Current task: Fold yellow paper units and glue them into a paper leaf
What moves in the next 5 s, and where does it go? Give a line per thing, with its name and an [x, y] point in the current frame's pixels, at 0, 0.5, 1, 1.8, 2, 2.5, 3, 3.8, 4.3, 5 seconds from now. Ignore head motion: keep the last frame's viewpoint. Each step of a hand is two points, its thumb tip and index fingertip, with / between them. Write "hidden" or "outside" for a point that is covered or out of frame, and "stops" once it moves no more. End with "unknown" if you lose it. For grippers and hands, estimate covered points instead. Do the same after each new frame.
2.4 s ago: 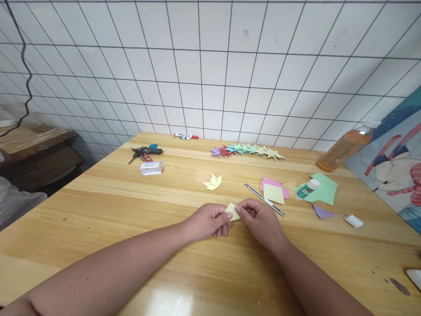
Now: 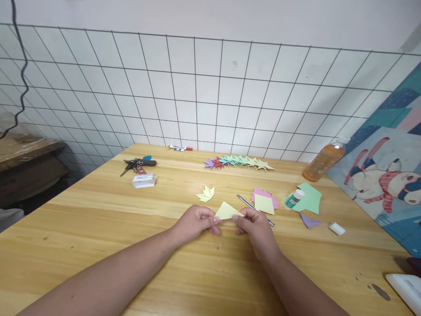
yellow folded paper piece: [227, 212] [228, 210] [237, 205] [223, 209] [224, 211] [224, 211] [221, 224] [221, 219] [226, 211] [227, 210]
left hand: [222, 218]/[220, 225] [222, 216]/[222, 224] [216, 208]/[220, 213] [219, 211]/[217, 221] [218, 210]/[217, 220] [218, 210]/[216, 217] [220, 215]/[223, 218] [220, 217]/[222, 211] [221, 218]/[221, 225] [224, 218]/[224, 228]
right hand: [232, 214]/[238, 224] [234, 213]/[240, 223] [246, 208]/[252, 217] [234, 218]/[228, 203] [238, 215]/[230, 205] [239, 217]/[230, 209] [234, 223]/[222, 225] [233, 226]/[220, 224] [227, 221]/[225, 220] [228, 215]/[234, 221]

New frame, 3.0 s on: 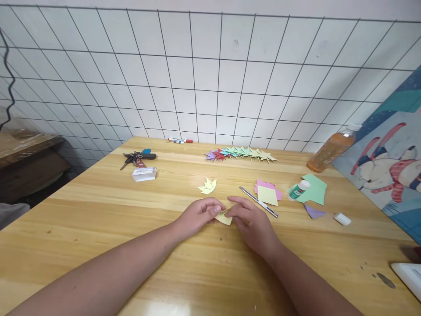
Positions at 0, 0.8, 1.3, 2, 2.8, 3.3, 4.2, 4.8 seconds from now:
yellow folded paper piece: [224, 217] [224, 213] [229, 205] [230, 203] [231, 202] [228, 199] [230, 203] [224, 206]
left hand: [223, 208]/[227, 211] [223, 211]/[225, 204] [225, 211]/[224, 219] [227, 211]/[228, 221] [229, 218]/[230, 219] [228, 212]/[226, 217] [230, 217]/[225, 222] [231, 214]/[227, 224]
right hand: [238, 216]/[225, 218] [236, 219]/[223, 217] [230, 214]/[228, 214] [232, 208]/[238, 214] [230, 208]/[235, 213] [230, 209]/[240, 190] [230, 208]/[237, 218] [228, 210]/[236, 219]

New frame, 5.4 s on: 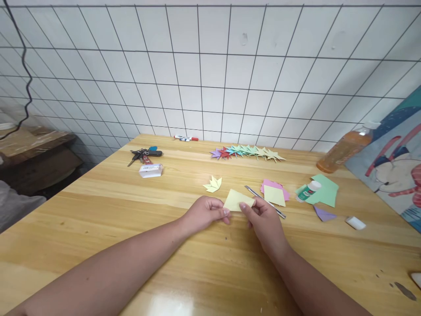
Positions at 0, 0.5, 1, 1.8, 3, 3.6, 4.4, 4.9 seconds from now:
yellow folded paper piece: [237, 201] [249, 195] [240, 204] [238, 208] [234, 218] [234, 220] stops
left hand: [232, 211]/[232, 218] [230, 207]/[231, 210] [231, 213]/[229, 217] [230, 205]/[230, 211] [229, 203]/[227, 217] [232, 209]/[228, 216] [230, 210]/[228, 216] [230, 214]/[229, 221]
right hand: [241, 203]/[247, 213] [253, 197]/[255, 204] [243, 204]/[246, 208] [235, 211]/[237, 208] [242, 214]/[229, 212] [244, 217]/[228, 216] [245, 218]/[229, 217] [235, 215]/[230, 220]

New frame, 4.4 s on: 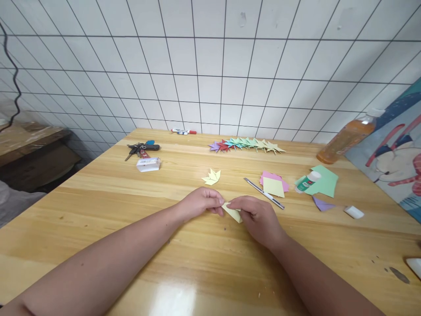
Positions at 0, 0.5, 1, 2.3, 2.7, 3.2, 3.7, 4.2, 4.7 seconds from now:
yellow folded paper piece: [232, 212] [231, 213] [233, 216] [231, 222] [228, 227] [231, 221] [230, 204] [229, 208] [225, 201]
left hand: [228, 201]/[226, 207] [228, 206]/[227, 212] [227, 208]/[227, 212] [232, 218]/[219, 226] [231, 224]/[215, 229] [233, 221]/[221, 228] [230, 203]/[228, 209] [232, 209]/[229, 212] [229, 201]/[226, 204]
right hand: [243, 209]/[227, 208] [233, 206]/[228, 212] [233, 207]/[231, 215] [231, 205]/[228, 206] [238, 200]/[237, 209] [236, 202]/[239, 209] [234, 208]/[241, 213] [232, 210]/[239, 217] [235, 213]/[226, 210]

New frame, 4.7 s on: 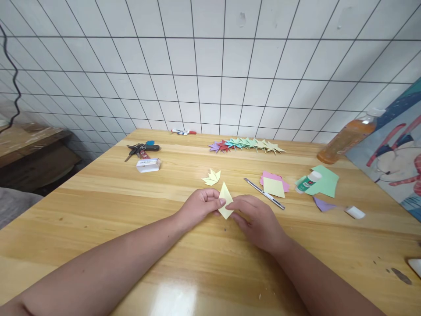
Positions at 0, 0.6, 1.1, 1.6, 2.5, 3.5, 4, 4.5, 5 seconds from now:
yellow folded paper piece: [226, 201] [230, 195] [231, 195] [230, 196] [229, 195] [231, 214] [229, 200] [231, 197] [231, 206]
left hand: [229, 201]/[226, 204] [233, 208]/[232, 209] [229, 203]/[229, 209] [230, 205]/[227, 216] [229, 204]/[228, 214] [227, 215]/[222, 221] [228, 204]/[223, 214] [224, 199]/[223, 212] [223, 205]/[228, 207]
right hand: [236, 213]/[226, 210] [236, 202]/[236, 207] [231, 205]/[233, 208] [232, 204]/[237, 212] [233, 203]/[235, 211] [235, 203]/[239, 211] [231, 208]/[237, 216] [240, 197]/[235, 191] [232, 211]/[231, 209]

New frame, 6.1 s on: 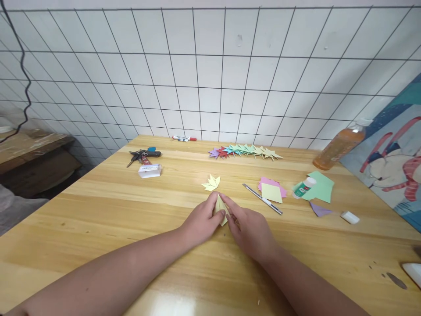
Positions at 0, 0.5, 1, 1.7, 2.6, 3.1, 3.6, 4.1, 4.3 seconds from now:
yellow folded paper piece: [221, 210] [227, 208] [228, 205] [233, 203] [229, 202] [230, 208] [232, 216] [230, 206] [228, 201]
left hand: [222, 211]/[223, 207] [227, 210]/[226, 209] [229, 213]/[230, 212] [231, 214]/[230, 222] [229, 210]/[227, 219] [228, 214]/[226, 223] [229, 218]/[227, 224] [229, 208]/[225, 213] [227, 203]/[223, 210]
right hand: [231, 217]/[221, 194] [238, 214]/[230, 195] [234, 213]/[233, 191] [233, 209]/[241, 206] [231, 212]/[235, 217] [233, 208]/[232, 209] [239, 204]/[242, 213] [241, 202]/[240, 195] [235, 219]/[225, 208]

